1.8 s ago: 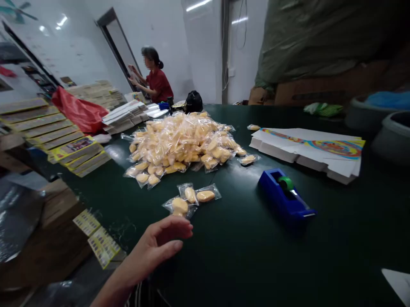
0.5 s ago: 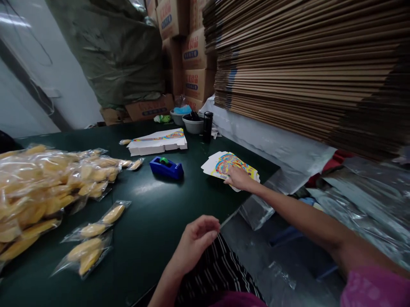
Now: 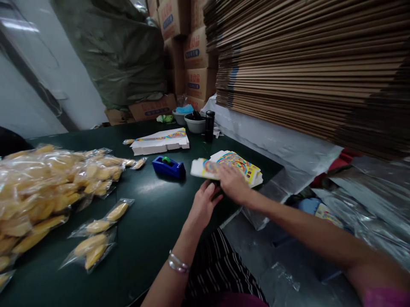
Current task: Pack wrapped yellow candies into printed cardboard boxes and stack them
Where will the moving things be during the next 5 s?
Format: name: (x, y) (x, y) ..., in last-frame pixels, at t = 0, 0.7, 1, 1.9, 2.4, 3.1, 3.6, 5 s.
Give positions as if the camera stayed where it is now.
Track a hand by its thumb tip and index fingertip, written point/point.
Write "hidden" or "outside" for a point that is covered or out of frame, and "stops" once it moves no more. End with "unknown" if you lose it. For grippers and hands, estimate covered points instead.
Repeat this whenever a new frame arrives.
yellow printed cardboard box: (217, 171) (177, 213) (165, 216) (170, 208) (162, 243) (192, 259) (195, 254) (185, 275)
left hand: (213, 185)/(212, 181) (165, 226)/(155, 209) (148, 224)/(135, 212) (149, 215)/(152, 215) (153, 242)/(142, 229) (169, 250)/(172, 248) (186, 241)/(182, 246) (162, 265)/(170, 264)
right hand: (219, 180)/(215, 174) (177, 204)/(177, 205) (167, 209)/(166, 213) (167, 205)/(166, 205) (176, 223)/(172, 202) (196, 229)/(198, 223) (201, 231)/(203, 230) (194, 214)/(189, 218)

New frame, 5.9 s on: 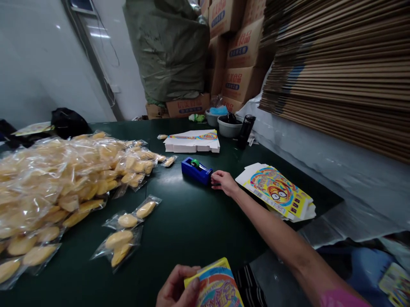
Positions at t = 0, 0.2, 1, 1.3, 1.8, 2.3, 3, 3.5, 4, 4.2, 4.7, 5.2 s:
yellow printed cardboard box: hidden hidden (180, 233) (186, 241) (191, 276) (212, 234) (214, 219) (213, 228) stops
pair of wrapped yellow candies: (136, 215) (136, 215) (136, 215) (136, 215) (136, 215) (136, 215) (168, 203) (179, 235) (184, 234) hidden hidden hidden
pair of wrapped yellow candies: (119, 246) (119, 246) (119, 246) (119, 246) (119, 246) (119, 246) (119, 246) (119, 246) (119, 246) (119, 246) (152, 228) (164, 231)
right hand: (210, 173)/(210, 175) (209, 173)/(208, 175) (203, 246)/(208, 255) (202, 244)/(196, 250) (230, 239)/(229, 234) (214, 227)/(203, 208) (220, 239)/(210, 208) (224, 242)/(208, 215) (225, 242)/(207, 219) (222, 241)/(206, 220) stops

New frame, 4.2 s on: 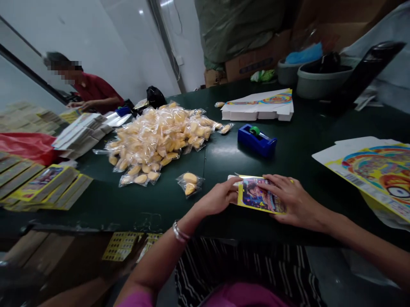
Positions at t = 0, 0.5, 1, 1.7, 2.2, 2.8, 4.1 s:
yellow printed cardboard box: (261, 194) (260, 192) (262, 192) (264, 194) (261, 195) (252, 206) (261, 286)
pair of wrapped yellow candies: (190, 182) (209, 177) (218, 181) (232, 187) hidden hidden hidden
left hand: (232, 190)/(239, 178) (204, 182)/(209, 174) (228, 192)/(241, 194) (226, 189)/(229, 188) (249, 186)/(253, 191) (225, 182)/(219, 169) (239, 244)/(238, 250)
right hand: (273, 208)/(258, 184) (271, 210)/(256, 183) (272, 210)/(256, 182) (273, 211)/(257, 185) (270, 212)/(256, 186) (258, 189)/(259, 166) (290, 268)/(281, 262)

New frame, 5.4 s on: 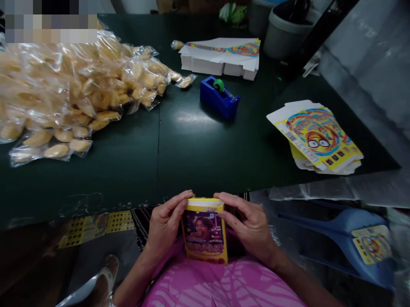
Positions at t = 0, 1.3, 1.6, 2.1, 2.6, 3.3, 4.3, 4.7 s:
yellow printed cardboard box: (205, 232) (197, 239) (198, 242) (203, 232) (207, 241) (204, 242) (207, 187) (205, 182)
left hand: (188, 199)/(193, 194) (189, 212)/(197, 210) (195, 219)/(211, 213) (178, 208)/(185, 194) (182, 219)/(188, 213) (187, 215)/(192, 215) (190, 169)/(193, 166) (186, 160)/(190, 161)
right hand: (220, 210)/(216, 197) (205, 225)/(199, 204) (207, 226)/(202, 204) (216, 215)/(212, 201) (220, 221)/(215, 206) (214, 212)/(214, 215) (225, 84)/(225, 88) (232, 94)/(230, 98)

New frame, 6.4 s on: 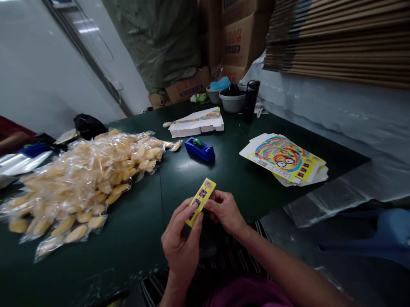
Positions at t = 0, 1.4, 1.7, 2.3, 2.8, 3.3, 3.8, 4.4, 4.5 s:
yellow printed cardboard box: (201, 203) outside hidden hidden hidden hidden hidden hidden hidden
yellow printed cardboard box: (283, 159) (283, 159) (283, 159) (283, 159) (270, 158) (229, 187) (218, 198) (206, 222) (205, 229)
left hand: (197, 215)/(196, 204) outside unknown

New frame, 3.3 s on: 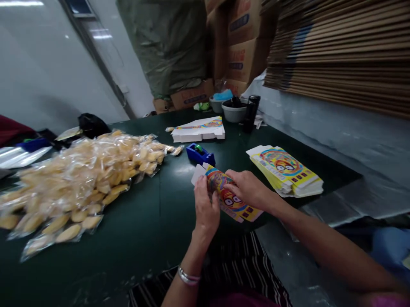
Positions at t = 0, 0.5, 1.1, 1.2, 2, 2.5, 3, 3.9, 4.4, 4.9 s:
yellow printed cardboard box: (229, 194) (214, 204) (198, 226) (198, 233) (228, 273) (227, 277) (226, 279) hidden hidden (207, 239)
left hand: (210, 189)/(201, 177) (197, 196)/(201, 198) (190, 215)/(181, 199) (191, 223)/(183, 206) (204, 246)/(206, 248) (214, 240)/(209, 244) (205, 250)/(206, 239) unknown
right hand: (227, 185)/(228, 183) (208, 199)/(202, 196) (212, 212)/(206, 193) (213, 221)/(208, 193) (237, 233)/(238, 239) (231, 234)/(234, 235) (239, 243)/(237, 243) (209, 144)/(210, 148) (208, 152)/(208, 155) (208, 156)/(208, 158)

